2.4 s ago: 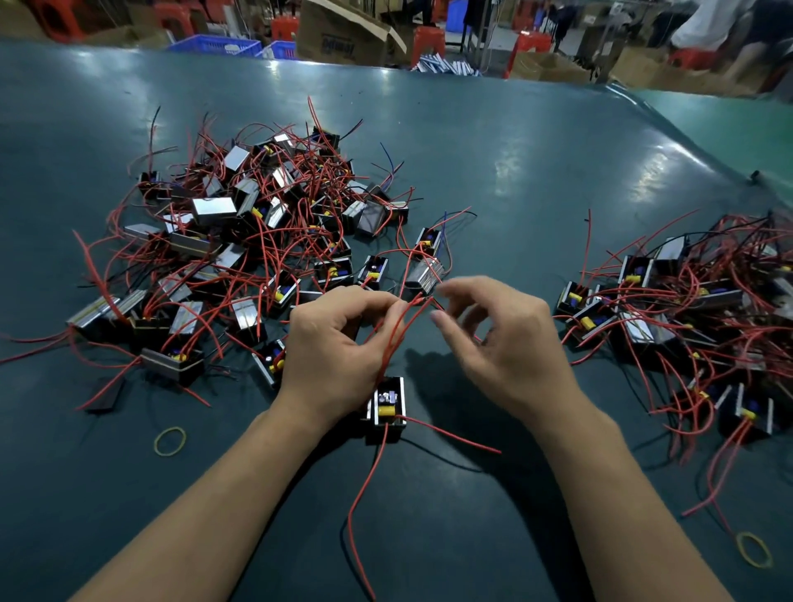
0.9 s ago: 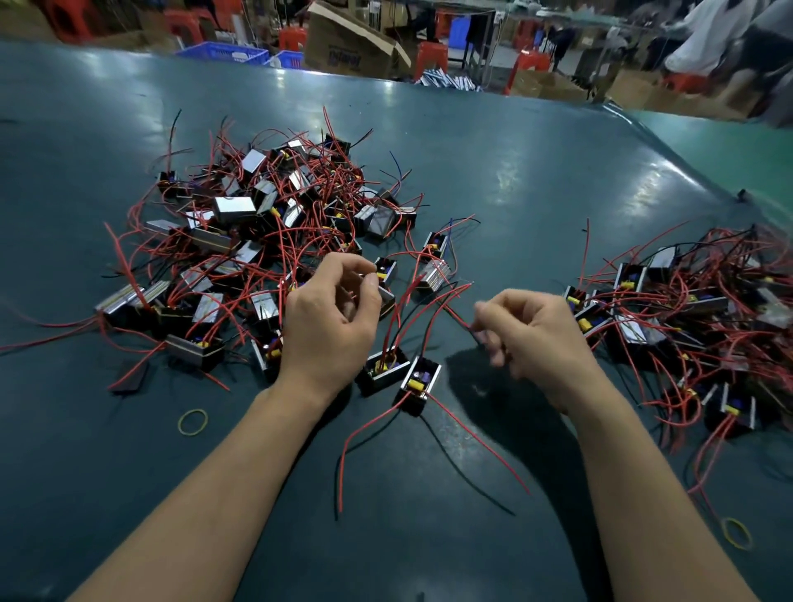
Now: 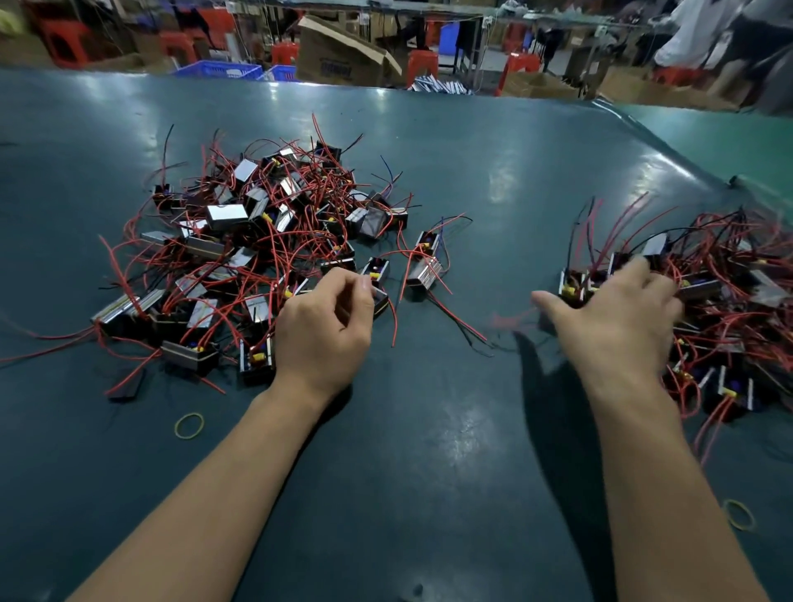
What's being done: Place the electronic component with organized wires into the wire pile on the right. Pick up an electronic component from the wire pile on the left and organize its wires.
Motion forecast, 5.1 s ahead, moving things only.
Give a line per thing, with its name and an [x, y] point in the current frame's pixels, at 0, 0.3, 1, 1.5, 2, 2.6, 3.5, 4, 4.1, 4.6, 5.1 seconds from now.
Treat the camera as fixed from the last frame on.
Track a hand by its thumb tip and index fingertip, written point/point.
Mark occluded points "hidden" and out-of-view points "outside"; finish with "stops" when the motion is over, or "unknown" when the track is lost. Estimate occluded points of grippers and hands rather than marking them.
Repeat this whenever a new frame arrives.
joined pair of black components with red wires: [577, 285] [592, 296] [625, 318] [603, 321] stops
black electronic component with red wires: [375, 299] [369, 296] [352, 290] [365, 320] [362, 312] [375, 326] [398, 353] [394, 361] [390, 364] [392, 371] [373, 367]
black electronic component with red wires: [375, 269] [375, 269] [375, 269] [403, 288] [431, 307] [456, 289] [453, 338] [463, 356] [457, 357] [437, 370] [417, 365]
left hand: [362, 275]/[367, 294] [372, 297]/[366, 272] [351, 308]/[352, 266] [357, 335]/[386, 292] [342, 295]/[346, 257] [407, 302]/[382, 281] [413, 315]/[414, 321] [396, 299]/[406, 302] [397, 297]/[409, 309] [417, 313]/[422, 306] [409, 304]/[416, 299]
right hand: [539, 288]/[624, 271] [515, 252]/[517, 246] [536, 263]/[539, 260] [403, 320]/[379, 258] [422, 312]/[421, 296] [462, 281]/[440, 252] [456, 299]/[439, 287] [451, 308]/[438, 288] [451, 305]/[444, 290] [428, 293]/[430, 289] [422, 293]/[431, 289]

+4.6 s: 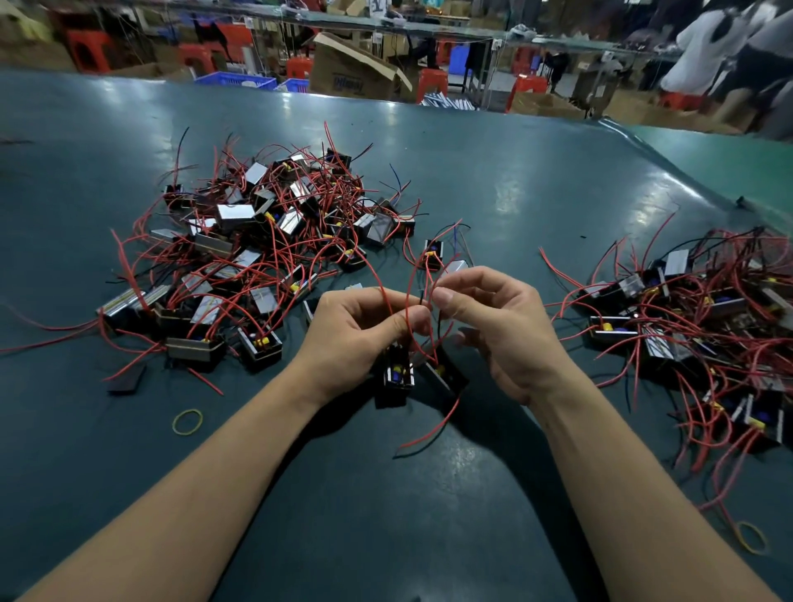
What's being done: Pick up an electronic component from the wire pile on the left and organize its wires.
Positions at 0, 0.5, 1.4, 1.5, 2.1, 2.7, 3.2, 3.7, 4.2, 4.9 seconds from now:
black electronic component with red wires: [396, 372] [377, 369] hidden hidden hidden hidden hidden hidden hidden hidden
black electronic component with red wires: [442, 374] [421, 369] [422, 376] [423, 377] [416, 367] [400, 383] [411, 395] [414, 379] [390, 372] [389, 375]
left hand: [424, 315]/[428, 308] [415, 305]/[422, 302] [422, 331]/[429, 316] [421, 329]/[428, 316] [420, 316]/[425, 311] [404, 302]/[412, 288] [424, 315]/[428, 313] [419, 312]/[432, 300] [408, 298]/[420, 299] [409, 289]/[425, 303]
right hand: [435, 294]/[438, 291] [429, 296]/[439, 292] [425, 310]/[430, 314] [427, 310]/[431, 312] [441, 298]/[445, 308] [420, 307]/[421, 300] [426, 304]/[423, 304] [438, 300]/[438, 305] [438, 295]/[436, 295] [429, 298]/[430, 300]

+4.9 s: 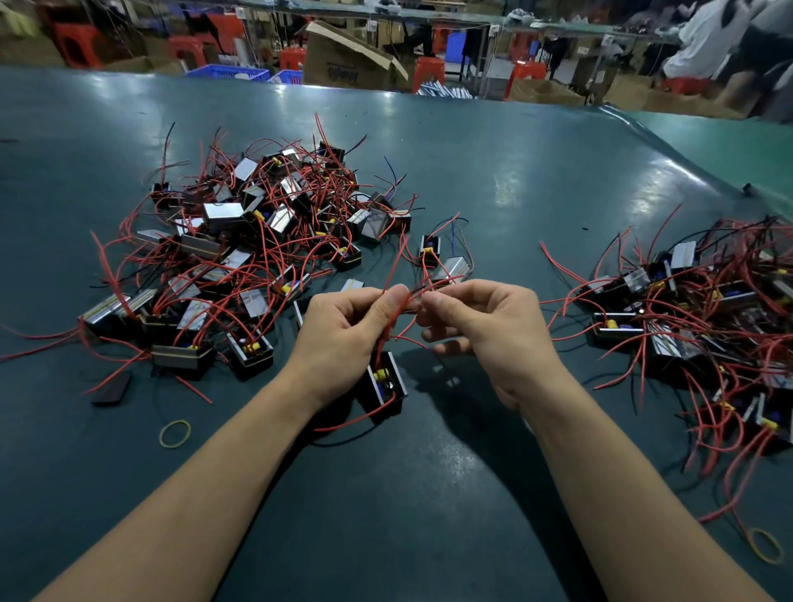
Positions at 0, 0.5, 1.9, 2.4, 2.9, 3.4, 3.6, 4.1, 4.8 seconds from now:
black electronic component with red wires: [384, 381] [383, 390] [408, 381] [403, 375] [394, 387] [391, 383] [389, 386] [388, 390] [393, 377]
left hand: [404, 290]/[420, 304] [415, 305]/[416, 320] [426, 316]/[430, 305] [415, 307]/[425, 300] [412, 318]/[427, 320] [409, 313]/[423, 318] [411, 317]/[424, 325] [418, 323]/[432, 328] [402, 306]/[417, 311]
right hand: [425, 298]/[426, 301] [441, 283]/[441, 294] [437, 282]/[440, 281] [436, 278]/[440, 277] [429, 290]/[432, 290] [447, 272]/[443, 293] [440, 311]/[424, 279] [435, 303]/[434, 324] [433, 303]/[424, 307]

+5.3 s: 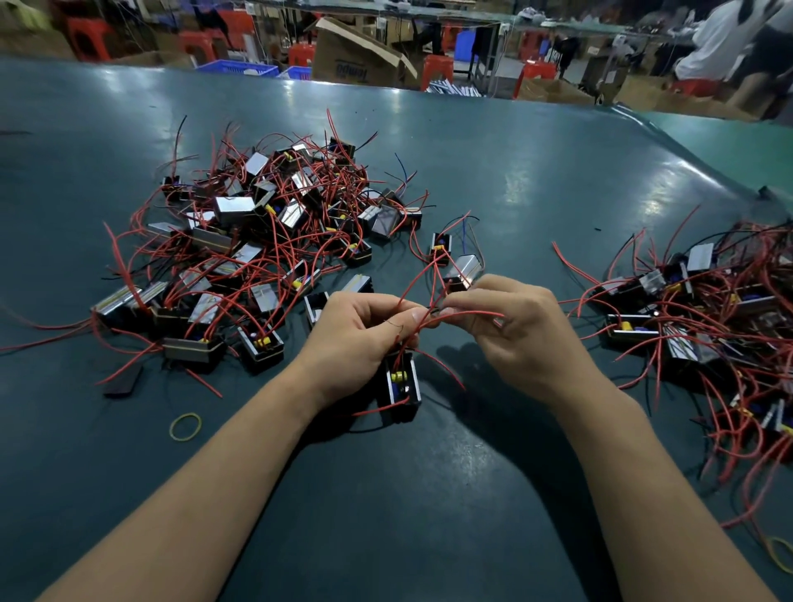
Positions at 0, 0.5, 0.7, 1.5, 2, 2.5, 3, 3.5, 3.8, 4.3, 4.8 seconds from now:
black electronic component with red wires: [400, 384] [415, 381] [420, 379] [431, 379] [442, 380] [440, 380] [443, 381] [443, 383] [441, 382] [433, 387] [433, 382]
left hand: [422, 314]/[436, 321] [422, 307]/[436, 304] [412, 292]/[427, 300] [397, 277]/[418, 286] [391, 274]/[409, 276] [409, 289]/[413, 278] [394, 262]/[410, 271] [420, 287]/[405, 273] [409, 290]/[412, 288] [398, 272]/[377, 285] [393, 272]/[376, 296]
right hand: [447, 307]/[440, 307] [454, 280]/[451, 315] [478, 265]/[464, 317] [462, 283]/[457, 284] [453, 267]/[451, 273] [436, 296]/[433, 295] [444, 305]/[439, 295] [450, 291]/[458, 282] [473, 259]/[473, 268] [412, 423]/[405, 399] [432, 338]/[443, 347]

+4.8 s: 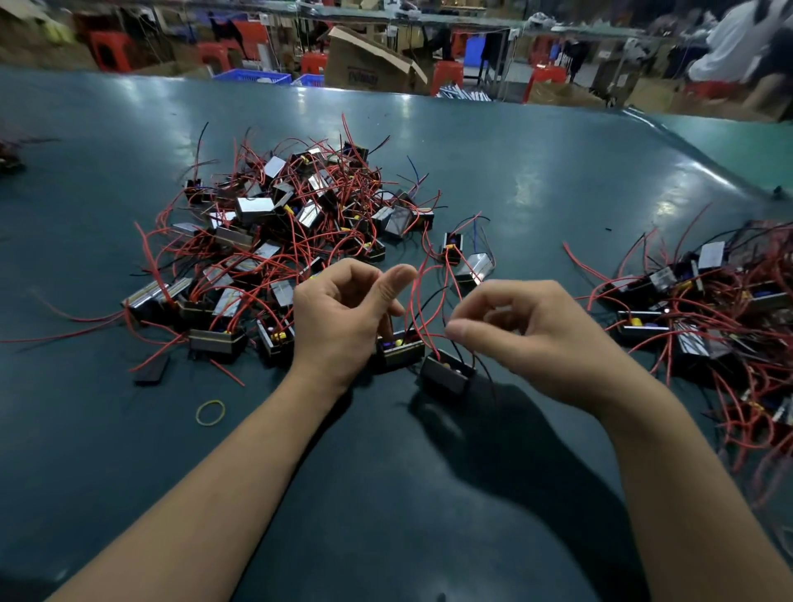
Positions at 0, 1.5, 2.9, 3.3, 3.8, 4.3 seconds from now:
black electronic component with red wires: [446, 372] [429, 371] [435, 366] [467, 347] [476, 345] [479, 349]
left hand: [408, 267]/[391, 291] [367, 290]/[371, 285] [366, 282]/[371, 282] [376, 285]/[384, 281] [389, 292]/[401, 291] [401, 272]/[409, 297]
right hand: [445, 330]/[456, 338] [480, 313]/[476, 285] [491, 306]/[490, 291] [515, 287]/[507, 274] [521, 266]/[519, 261] [514, 270]/[511, 260]

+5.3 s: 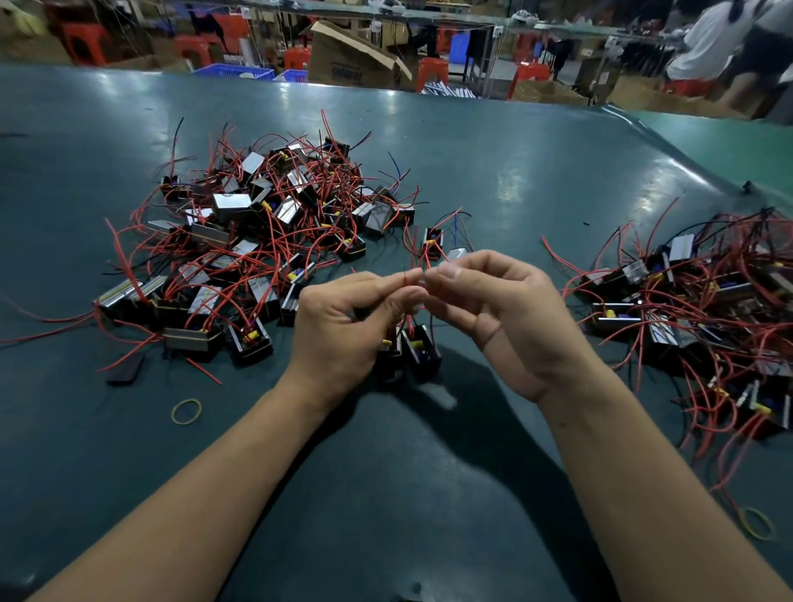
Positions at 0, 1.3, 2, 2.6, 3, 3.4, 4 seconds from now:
left hand: [417, 288]/[408, 257] [410, 300]/[425, 308] [417, 321]/[422, 327] [421, 316]/[425, 319] [424, 311]/[426, 311] [402, 297]/[411, 299] [416, 311]/[424, 315]
right hand: [448, 276]/[451, 276] [422, 309]/[419, 305] [430, 313]/[432, 323] [425, 307]/[434, 337] [431, 309]/[438, 323] [412, 298]/[419, 309] [432, 295]/[448, 327]

